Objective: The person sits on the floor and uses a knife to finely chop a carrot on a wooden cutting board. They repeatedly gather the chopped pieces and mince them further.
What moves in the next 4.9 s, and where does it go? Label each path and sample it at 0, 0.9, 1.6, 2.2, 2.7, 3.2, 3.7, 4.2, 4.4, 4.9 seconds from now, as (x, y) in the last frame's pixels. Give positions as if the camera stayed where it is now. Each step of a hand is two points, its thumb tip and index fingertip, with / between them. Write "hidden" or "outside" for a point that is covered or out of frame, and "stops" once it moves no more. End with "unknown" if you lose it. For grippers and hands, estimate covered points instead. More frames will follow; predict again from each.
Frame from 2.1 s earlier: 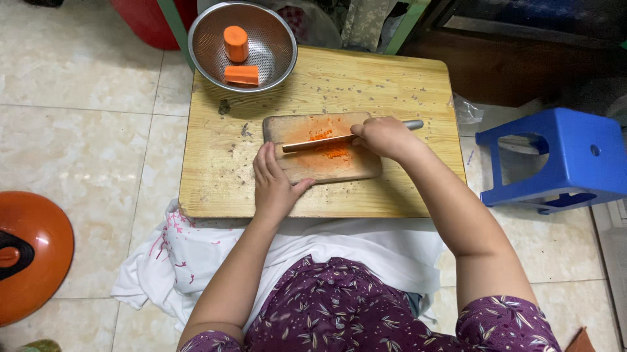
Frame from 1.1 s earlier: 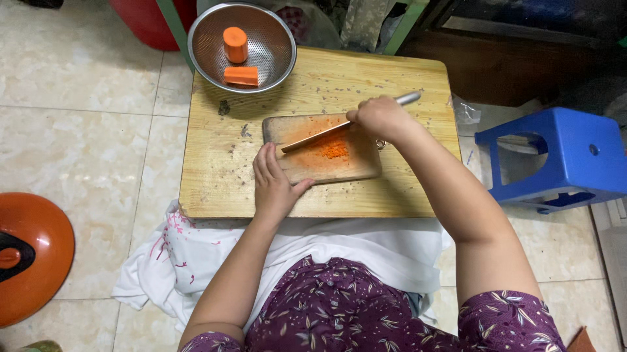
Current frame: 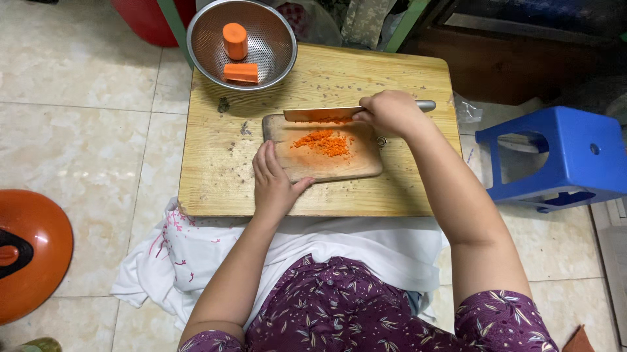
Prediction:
steel cleaver knife: (351, 112) (343, 136) (342, 141) (339, 142) (336, 147) (332, 150) (329, 150) (335, 144) (338, 138) (343, 142)
left hand: (314, 183)/(271, 143) (314, 182)/(274, 143) (314, 181)/(274, 143) (313, 182)/(275, 143) (314, 182)/(276, 143) (314, 182)/(276, 144) (314, 182)/(276, 144) (322, 186)/(311, 149) (352, 196)/(344, 158) (358, 192)/(347, 155)
right hand: (357, 119)/(367, 115) (350, 141)/(360, 140) (345, 146)/(355, 144) (341, 145)/(351, 146) (342, 156)/(353, 154) (336, 160)/(348, 161) (333, 159)/(344, 159) (343, 149)/(347, 152) (350, 153)/(346, 158) (353, 155)/(350, 160)

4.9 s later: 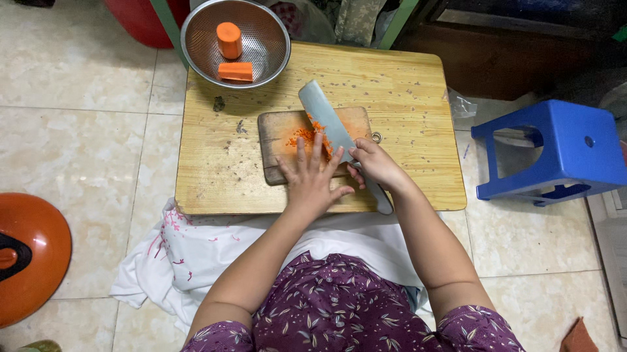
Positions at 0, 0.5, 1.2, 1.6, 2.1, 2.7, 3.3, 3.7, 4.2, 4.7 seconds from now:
steel cleaver knife: (339, 139) (344, 142) (349, 147) (338, 153) (344, 158) (388, 163) (387, 163) (395, 163) stops
pile of minced carrot: (311, 138) (311, 138) (325, 140) stops
left hand: (355, 188)/(342, 151) (356, 176)/(337, 137) (329, 157)/(316, 139) (328, 164)/(354, 145) (332, 164)/(355, 141) (312, 159)/(326, 133) (319, 163)/(339, 143) (307, 156)/(318, 136) (313, 144)/(307, 146) (310, 145)/(312, 137)
right hand: (349, 151)/(346, 156) (356, 154)/(352, 159) (362, 160)/(357, 152) (356, 174)/(362, 159) (365, 180)/(371, 167) (404, 186)/(411, 174) (399, 184)/(406, 175) (408, 187)/(416, 175) (407, 189)/(413, 171) (403, 188)/(410, 172)

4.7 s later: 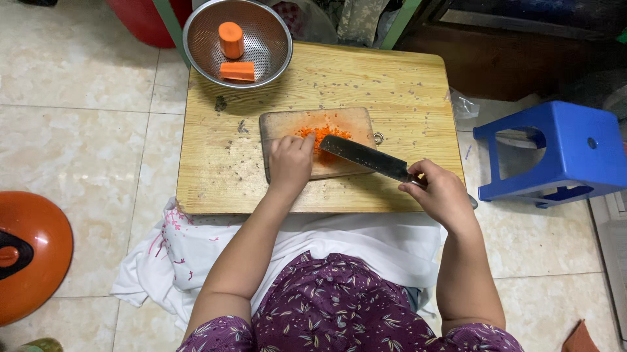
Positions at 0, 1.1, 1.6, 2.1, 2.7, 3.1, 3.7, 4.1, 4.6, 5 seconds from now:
steel cleaver knife: (392, 167) (387, 159) (377, 157) (380, 146) (371, 146) (369, 147) (366, 153) (366, 155) (368, 149) (364, 142)
left hand: (311, 146)/(313, 137) (298, 147)/(292, 129) (307, 143)/(307, 140) (312, 145)/(305, 146) (316, 150)/(302, 156) (315, 148)/(306, 152) (318, 149)/(307, 154) (319, 147)/(307, 152) (314, 150)/(301, 154) (307, 166)/(274, 136)
right hand: (403, 189)/(411, 174) (407, 177)/(404, 170) (393, 170)/(391, 168) (392, 176)/(394, 157) (384, 174)/(384, 157) (381, 174)/(380, 157) (378, 177)/(377, 161) (377, 178)/(377, 162) (382, 176)/(384, 162) (376, 171)/(375, 155)

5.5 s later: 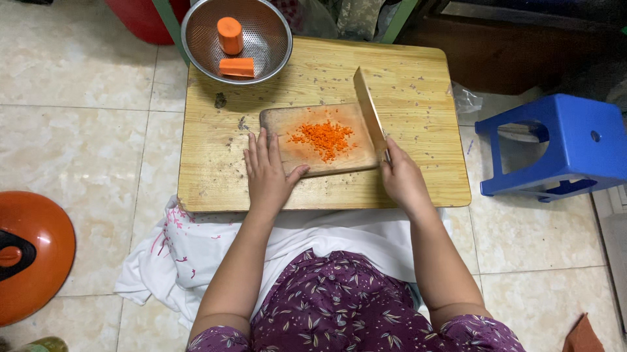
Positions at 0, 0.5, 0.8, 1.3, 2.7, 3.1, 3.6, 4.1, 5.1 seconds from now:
steel cleaver knife: (378, 137) (353, 145) (338, 147) (340, 141) (338, 141) (353, 130) (340, 117) (343, 130) (348, 157)
left hand: (310, 164)/(275, 135) (308, 164)/(274, 135) (306, 162)/(274, 135) (288, 154)/(273, 137) (274, 164)/(272, 139) (273, 163)/(272, 140) (272, 162)/(273, 142) (273, 163)/(273, 144) (260, 164)/(263, 137)
right hand: (384, 164)/(388, 137) (359, 172)/(360, 147) (348, 179)/(346, 151) (351, 172)/(352, 142) (348, 168)/(344, 146) (372, 144)/(362, 130) (365, 132)/(356, 123) (372, 141)/(362, 133) (372, 167)/(366, 155)

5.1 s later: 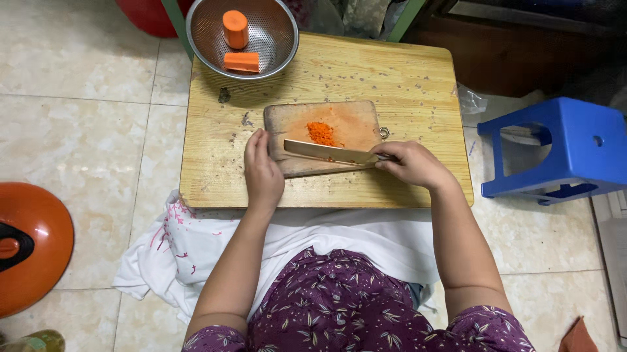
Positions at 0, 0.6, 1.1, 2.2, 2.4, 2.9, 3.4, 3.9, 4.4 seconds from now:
steel cleaver knife: (353, 155) (348, 143) (343, 150) (345, 144) (347, 146) (346, 142) (346, 139) (346, 135) (345, 132)
left hand: (264, 160)/(267, 134) (263, 164)/(264, 134) (272, 167)/(263, 133) (279, 160)/(276, 124) (286, 143)/(286, 140) (288, 141)/(287, 140) stops
right hand: (377, 166)/(370, 154) (371, 152)/(366, 141) (371, 160)/(363, 147) (366, 155)/(356, 145) (366, 156)/(361, 140) (403, 133)/(407, 136) (415, 116)/(416, 128) (415, 109)/(412, 121) (411, 107)/(408, 119)

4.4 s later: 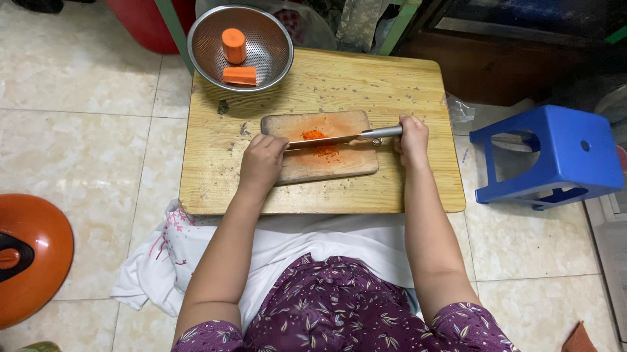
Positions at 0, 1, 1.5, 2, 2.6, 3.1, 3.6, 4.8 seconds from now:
steel cleaver knife: (340, 139) (341, 128) (341, 127) (340, 126) (337, 112) (340, 129) (338, 130) (346, 130)
right hand: (403, 115)/(400, 126) (405, 91)/(403, 104) (408, 93)/(404, 105) (400, 96)/(397, 107) (387, 63)/(390, 74) (405, 97)/(401, 110) (401, 106)/(397, 118) (412, 96)/(413, 108)

